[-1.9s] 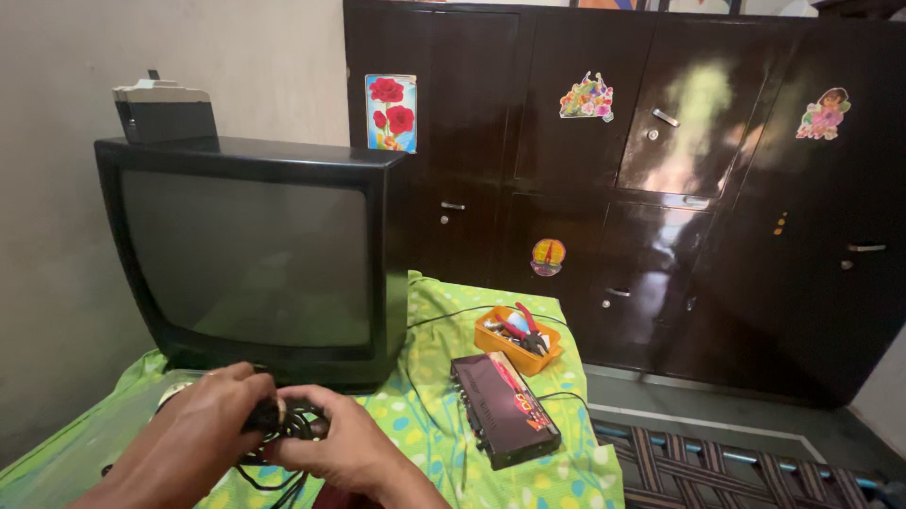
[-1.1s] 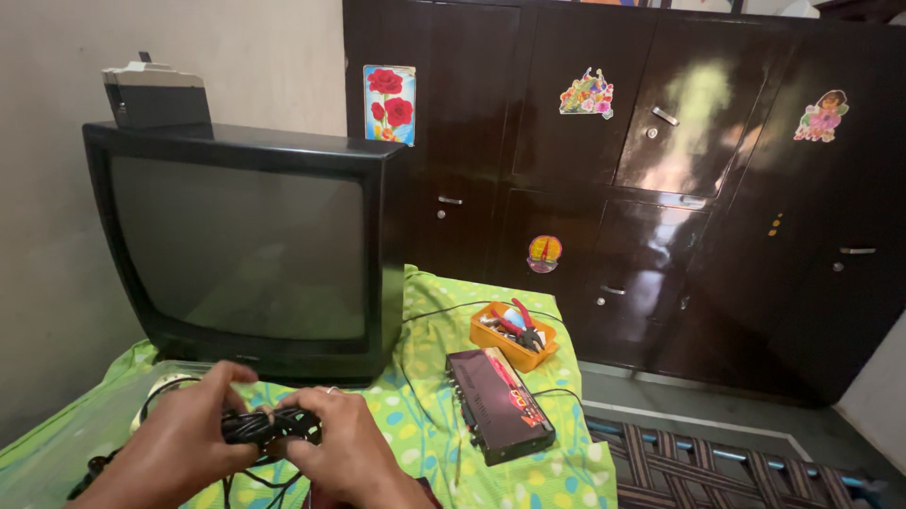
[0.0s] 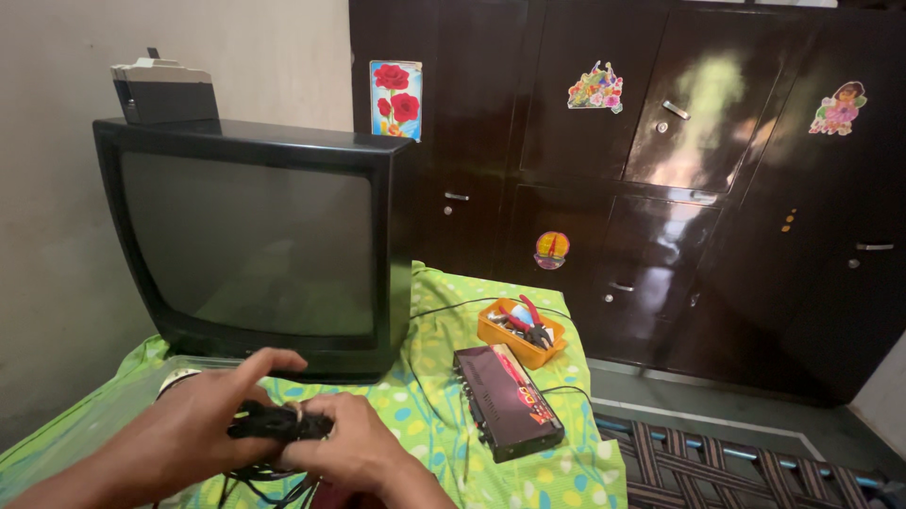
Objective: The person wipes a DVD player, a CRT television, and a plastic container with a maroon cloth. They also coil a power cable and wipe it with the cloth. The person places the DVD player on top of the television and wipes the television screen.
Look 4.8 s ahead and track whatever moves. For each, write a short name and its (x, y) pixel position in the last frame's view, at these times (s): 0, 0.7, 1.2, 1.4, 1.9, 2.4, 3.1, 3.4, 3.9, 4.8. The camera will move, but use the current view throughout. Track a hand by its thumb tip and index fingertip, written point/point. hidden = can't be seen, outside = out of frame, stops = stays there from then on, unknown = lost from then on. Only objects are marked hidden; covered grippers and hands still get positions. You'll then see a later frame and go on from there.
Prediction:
black cable bundle: (278, 427) (329, 374) (361, 357) (377, 343) (409, 344) (364, 345) (296, 357) (265, 372) (155, 406) (166, 417)
left hand: (291, 446)/(301, 364) (338, 404)/(288, 354) (311, 379)/(270, 375) (324, 424)/(266, 424) (347, 392)/(331, 436) (328, 324)/(335, 341) (310, 340)/(285, 351) (279, 348)/(248, 361) (169, 377)/(165, 365) (185, 441)/(160, 389)
right hand: (293, 460)/(293, 443) (368, 374)/(359, 381) (381, 356)/(377, 360) (400, 342)/(391, 347) (427, 348)/(420, 343) (386, 350)/(377, 347) (315, 350)/(313, 352) (268, 326)/(309, 348) (171, 344)/(193, 384) (177, 395)/(205, 394)

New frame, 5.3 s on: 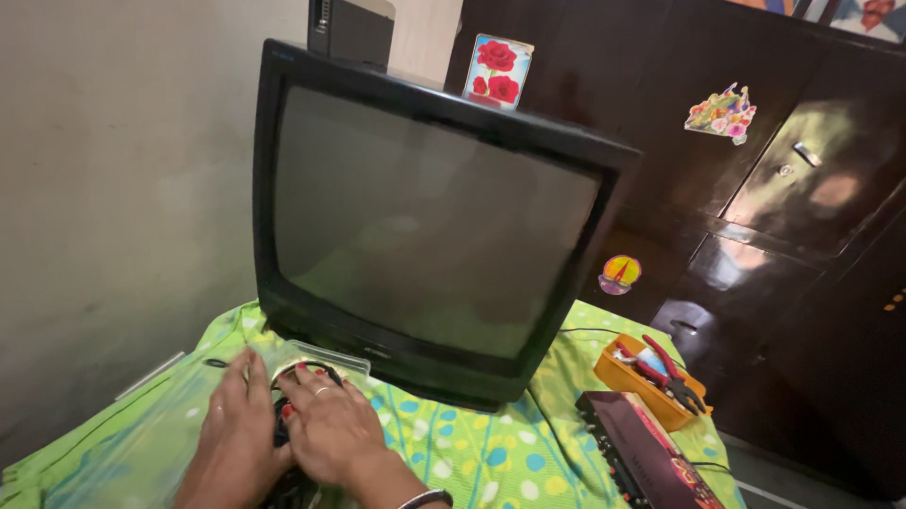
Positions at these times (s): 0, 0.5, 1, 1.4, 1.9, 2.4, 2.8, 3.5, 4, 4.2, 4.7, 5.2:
black cable bundle: (283, 421) (293, 400) (275, 406) (274, 406) (280, 457) (277, 427) (292, 404) (261, 433) (318, 401) (298, 390) stops
clear plastic container with lid: (290, 431) (290, 431) (290, 431) (290, 431) (290, 431) (290, 431) (290, 431) (231, 451) (278, 431) (270, 439) (284, 430) (277, 438)
left hand: (300, 432)/(253, 349) (281, 426)/(293, 365) (273, 415)/(277, 368) (277, 414)/(286, 329) (260, 357)/(261, 310) (227, 358)/(237, 327) (221, 443)/(186, 412) (146, 409)/(41, 470) (300, 432)/(282, 382) (315, 507)/(305, 416) (314, 507)/(311, 413) (320, 465)/(317, 391)
right hand: (285, 413)/(280, 374) (285, 405)/(302, 373) (278, 406)/(292, 374) (290, 403)/(290, 389) (275, 355)/(262, 377) (275, 364)/(263, 364) outside/(248, 426) (251, 479)/(281, 387) (300, 486)/(303, 468) (353, 410)/(355, 402) (335, 427)/(361, 429) (309, 383)/(346, 404)

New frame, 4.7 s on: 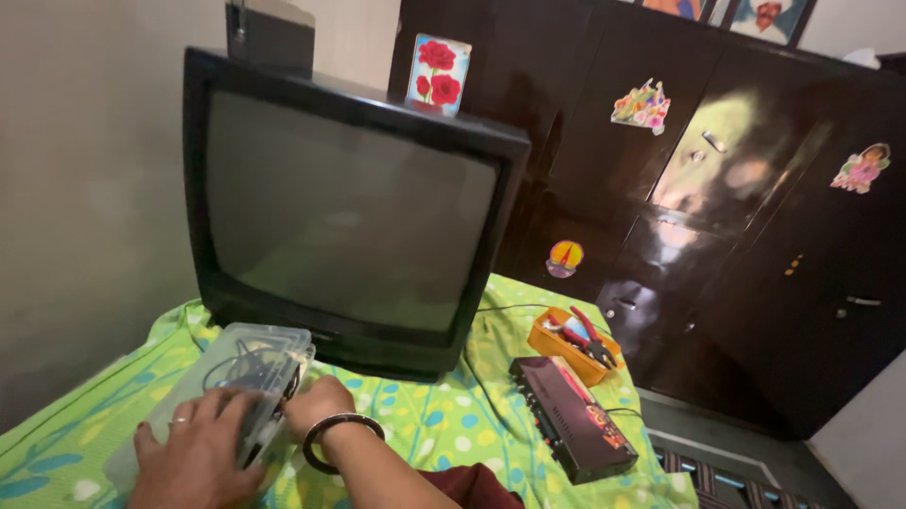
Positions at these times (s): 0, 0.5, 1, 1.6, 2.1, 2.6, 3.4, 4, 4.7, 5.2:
left hand: (260, 475)/(255, 394) (267, 444)/(263, 378) (258, 432)/(270, 374) (271, 396)/(276, 352) (275, 415)/(275, 366) (229, 420)/(212, 383) (240, 432)/(242, 383) (268, 440)/(268, 365) (258, 436)/(273, 360) (264, 422)/(285, 355)
right hand: (278, 404)/(304, 406) (251, 366)/(290, 386) (287, 369)/(305, 381) (286, 370)/(287, 370) (292, 375)/(290, 371) (285, 392)/(311, 386) (257, 404)/(258, 414) (261, 410)/(283, 409) (285, 363)/(313, 341) (319, 350)/(320, 357)

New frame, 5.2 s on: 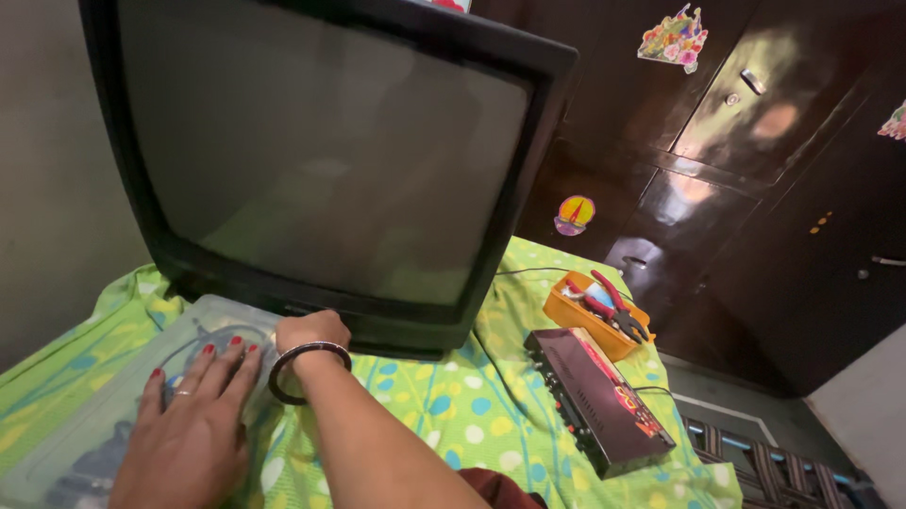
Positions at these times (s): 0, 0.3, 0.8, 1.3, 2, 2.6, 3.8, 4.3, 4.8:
clear plastic container with lid: (156, 403) (151, 407) (150, 405) (145, 416) (161, 391) (171, 385) stops
maroon cloth: (503, 489) (503, 489) (503, 489) (503, 489) (503, 489) (503, 489) (503, 489) (517, 503) (599, 459)
left hand: (224, 423)/(250, 339) (232, 422)/(248, 346) (234, 422)/(233, 364) (228, 420)/(245, 352) (224, 431)/(233, 345) (287, 170)/(323, 229) (479, 502)/(468, 447) (520, 400)/(504, 406) (545, 397)/(541, 409)
right hand: (295, 330)/(298, 338) (296, 336)/(309, 343) (276, 331)/(287, 328) (260, 341)/(269, 323) (280, 337)/(310, 326) (362, 325)/(290, 246) outside/(576, 481) (546, 460)/(532, 414) (624, 399)/(639, 396)

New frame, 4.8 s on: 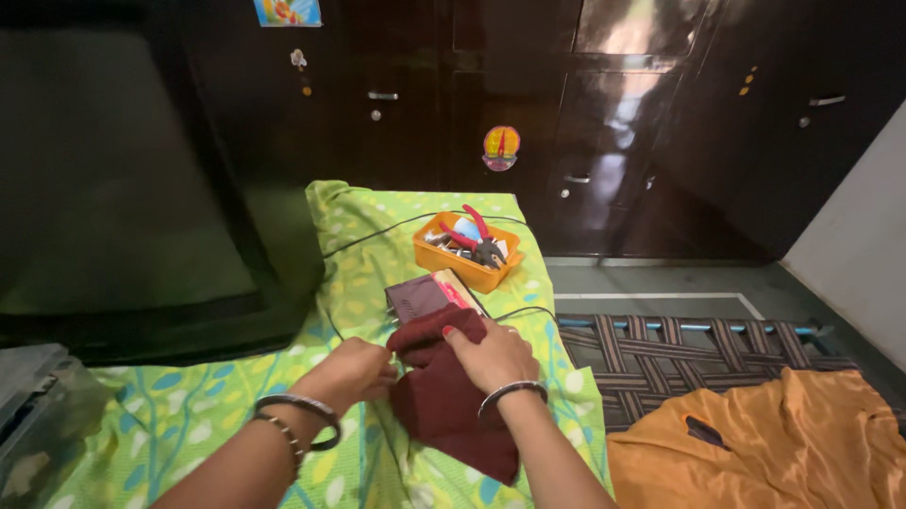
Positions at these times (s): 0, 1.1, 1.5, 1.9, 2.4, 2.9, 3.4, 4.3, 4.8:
maroon cloth: (446, 396) (430, 375) outside (245, 474) (195, 503) outside outside outside outside
maroon and black DVD player: (436, 304) (264, 435) (136, 488) outside outside (22, 504) outside outside outside
left hand: (393, 349)/(398, 361) (251, 415)/(260, 436) (88, 481)/(143, 488) (99, 471)/(133, 497) (79, 480)/outside outside/(64, 476) outside outside outside/(2, 462)
right hand: (447, 332)/(485, 322) (438, 306)/(446, 311) outside (179, 456)/(213, 411) outside/(122, 445) outside outside outside outside

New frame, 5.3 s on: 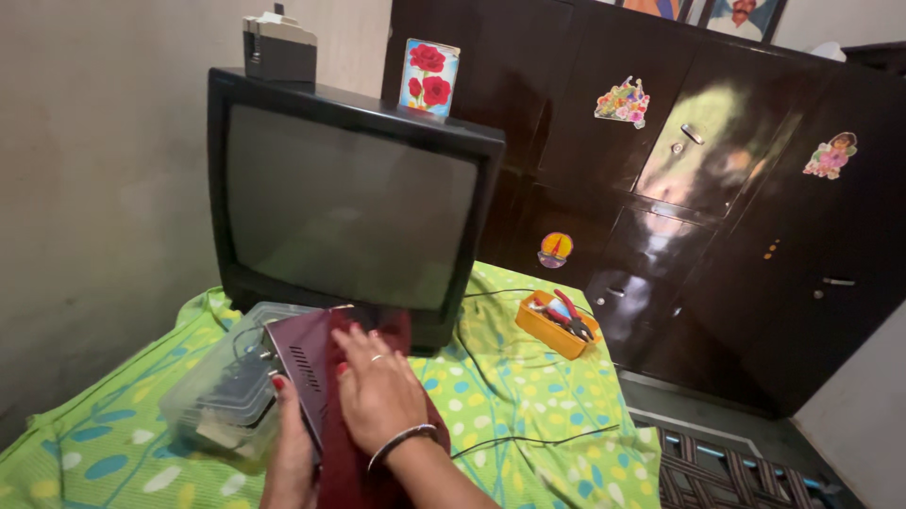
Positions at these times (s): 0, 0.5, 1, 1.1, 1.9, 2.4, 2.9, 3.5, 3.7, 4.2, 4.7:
maroon cloth: (368, 403) (377, 414) (368, 386) (370, 381) (400, 393) (321, 419) (298, 411) (423, 432) (403, 337) (308, 385) (285, 383)
maroon and black DVD player: (326, 389) (323, 384) (344, 374) (325, 376) (329, 372) (277, 384) (282, 397) (288, 413) (305, 415) (295, 376) (241, 415)
left hand: (276, 381)/(328, 366) (296, 378)/(320, 369) (280, 378)/(326, 355) (300, 374)/(328, 358) (317, 368)/(317, 367) (252, 372)/(311, 358) (232, 381)/(293, 362) (201, 385)/(252, 362) (225, 382)/(260, 364) (218, 403)/(258, 369) (168, 380)/(239, 340)
right hand: (343, 369)/(338, 332) (343, 374)/(331, 338) (312, 406)/(300, 361) (319, 366)/(311, 327) (380, 405)/(394, 344) (351, 440)/(309, 392) (182, 407)/(233, 315) (415, 365)/(398, 341) (384, 252)/(385, 236) (265, 472)/(248, 416) (242, 431)/(235, 371)

